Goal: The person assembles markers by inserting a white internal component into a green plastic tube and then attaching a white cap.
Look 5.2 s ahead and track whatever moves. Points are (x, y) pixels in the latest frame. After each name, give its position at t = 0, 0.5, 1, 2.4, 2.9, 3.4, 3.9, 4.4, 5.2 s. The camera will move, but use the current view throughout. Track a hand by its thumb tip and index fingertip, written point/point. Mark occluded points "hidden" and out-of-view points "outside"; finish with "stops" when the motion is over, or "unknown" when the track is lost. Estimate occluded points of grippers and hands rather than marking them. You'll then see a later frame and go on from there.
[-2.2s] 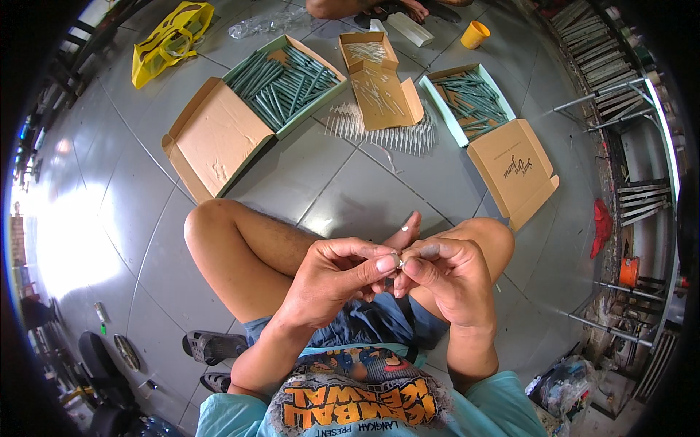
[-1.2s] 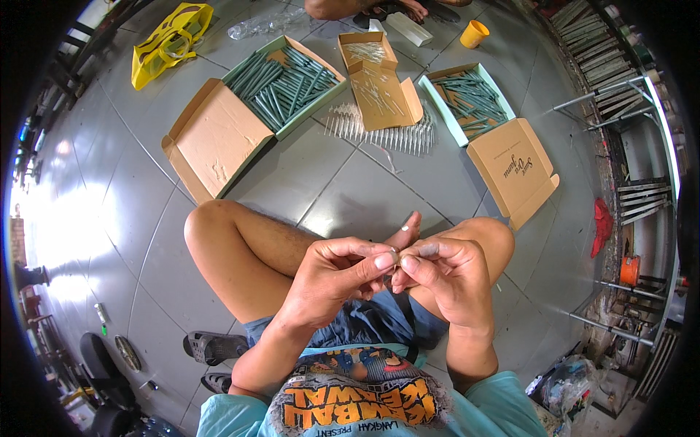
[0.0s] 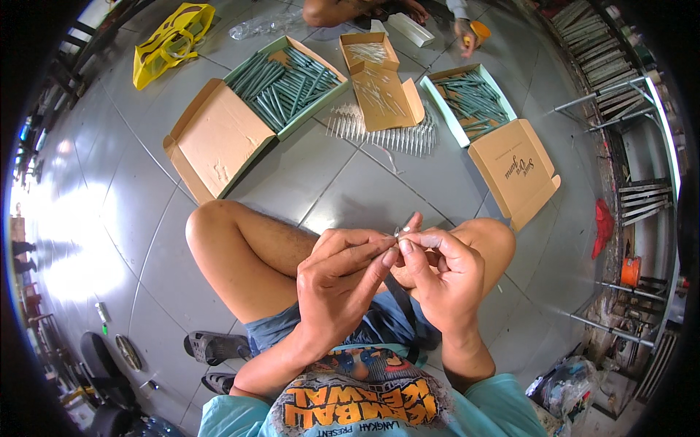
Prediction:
clear plastic wrapper strip: (397, 237) (393, 244) (390, 242) (391, 233) (391, 231) (390, 230) (390, 229) (388, 225) (383, 215)
left hand: (389, 257)/(388, 242) (386, 253)/(385, 245) (384, 248)/(378, 242) (377, 241)/(381, 238) (372, 239)/(380, 236) (368, 234)/(380, 236) (363, 232)/(373, 234) (355, 227)/(369, 231) (329, 216)/(346, 215)
right hand: (405, 247)/(401, 244) (400, 251)/(407, 245) (397, 252)/(404, 246) (399, 242)/(403, 240) (402, 243)/(404, 236) (406, 239)/(406, 233) (410, 237)/(409, 231) (415, 233)/(415, 229) (436, 216)/(429, 216)

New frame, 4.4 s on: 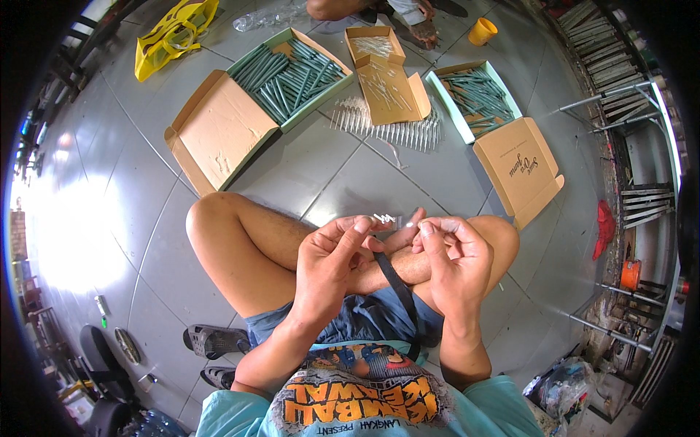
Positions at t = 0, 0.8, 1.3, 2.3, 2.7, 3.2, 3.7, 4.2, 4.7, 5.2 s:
clear plastic wrapper strip: (394, 221) (390, 210) (389, 209) (390, 206) (399, 211) (397, 214) (398, 214) (390, 209) (390, 215) (386, 218)
left hand: (360, 222)/(374, 226) (334, 210)/(352, 209) (329, 210)/(349, 206) (319, 209)/(341, 203) (335, 216)/(354, 211) (348, 226)/(365, 221) (354, 230)/(368, 224) (351, 233)/(366, 229) (367, 246)/(378, 238) (363, 242)/(374, 236)
right hand: (422, 229)/(421, 225) (443, 212)/(436, 212) (450, 210)/(440, 211) (464, 207)/(449, 211) (465, 207)/(452, 209) (465, 210)/(450, 211) (458, 215)/(445, 215) (444, 219)/(435, 213) (438, 226)/(431, 220) (428, 230)/(422, 224)

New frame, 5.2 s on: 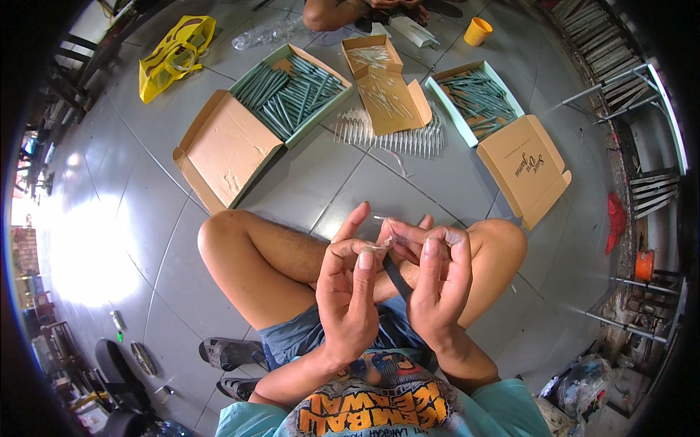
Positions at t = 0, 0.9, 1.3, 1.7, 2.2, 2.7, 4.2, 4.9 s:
clear plastic wrapper strip: (386, 229) (398, 225) (394, 221) (388, 222) (387, 221) (387, 220) (386, 214) (383, 214)
left hand: (364, 254)/(375, 248) (340, 238)/(357, 235) (330, 233)/(352, 231) (326, 232)/(350, 228) (328, 233)/(344, 220) (326, 233)/(343, 221) (314, 229)/(331, 223) (309, 231)/(326, 226)
right hand: (428, 240)/(422, 234) (456, 225)/(444, 224) (460, 220)/(447, 218) (464, 218)/(450, 217) (468, 217)/(454, 216) (472, 215)/(457, 215) (483, 209)/(467, 207) (484, 209)/(468, 208)

